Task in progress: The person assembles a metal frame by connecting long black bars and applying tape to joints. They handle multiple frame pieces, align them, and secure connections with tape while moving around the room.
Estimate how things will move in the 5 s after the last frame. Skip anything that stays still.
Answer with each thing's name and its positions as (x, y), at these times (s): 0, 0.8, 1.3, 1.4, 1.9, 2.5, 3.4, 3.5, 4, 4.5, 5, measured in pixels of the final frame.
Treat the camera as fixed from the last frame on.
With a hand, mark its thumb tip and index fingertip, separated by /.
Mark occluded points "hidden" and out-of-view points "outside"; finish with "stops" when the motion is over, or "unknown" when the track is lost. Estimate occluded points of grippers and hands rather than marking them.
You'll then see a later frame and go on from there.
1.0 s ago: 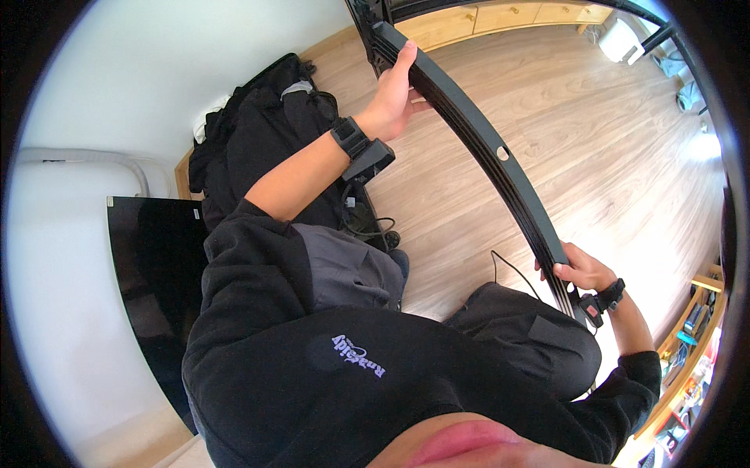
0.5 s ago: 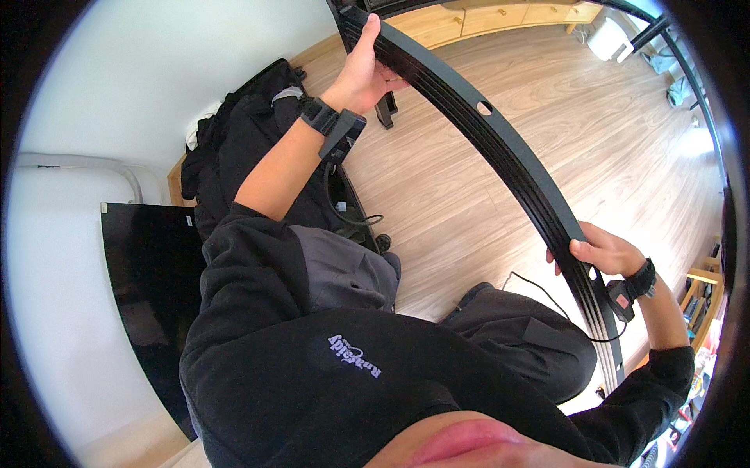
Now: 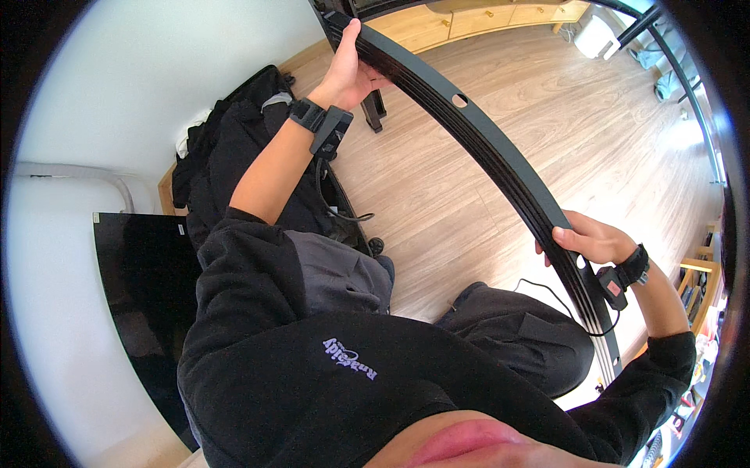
long black metal bar with holes: (530, 197) (520, 190) (525, 189) (524, 189) (525, 190) (525, 186) (516, 182) (517, 183) (516, 173) (518, 172) (539, 189)
left hand: (356, 22)/(392, 43) (345, 9)/(386, 28) (341, 11)/(385, 32) (342, 11)/(385, 33) (343, 10)/(384, 33) (340, 15)/(364, 57) outside outside outside (319, 2)/outside (349, 9)/outside
right hand: (552, 227)/(542, 240) (543, 221)/(523, 207) (542, 214)/(521, 200) (542, 213)/(520, 200) (543, 212)/(523, 208) (546, 216)/(529, 208) (545, 197)/(536, 222) (543, 196)/(534, 221) (543, 191)/(523, 188) (552, 205)/(537, 203) (578, 230)/(555, 226)

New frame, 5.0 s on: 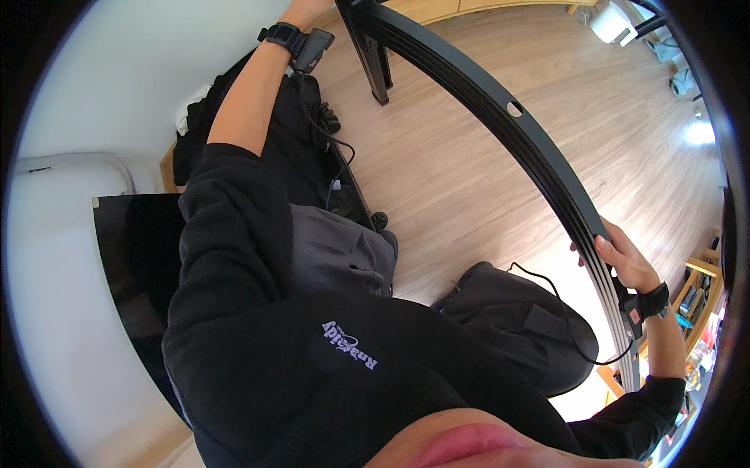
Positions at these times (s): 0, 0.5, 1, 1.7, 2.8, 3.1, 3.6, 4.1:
long black metal bar with holes: (562, 187) (569, 197) (569, 195) (568, 210) (563, 177) (559, 173) (557, 172) (568, 200)
left hand: outside outside outside outside (490, 109)/(494, 56) (474, 99)/(446, 53) (463, 92)/(432, 46) (449, 96)/(438, 55)
right hand: (599, 237)/(573, 226) (601, 241)/(581, 226) (600, 241)/(581, 222) (589, 247)/(578, 225) (599, 223)/(578, 216) (597, 221)/(578, 209) (600, 258)/(582, 213) (603, 304)/(598, 267)

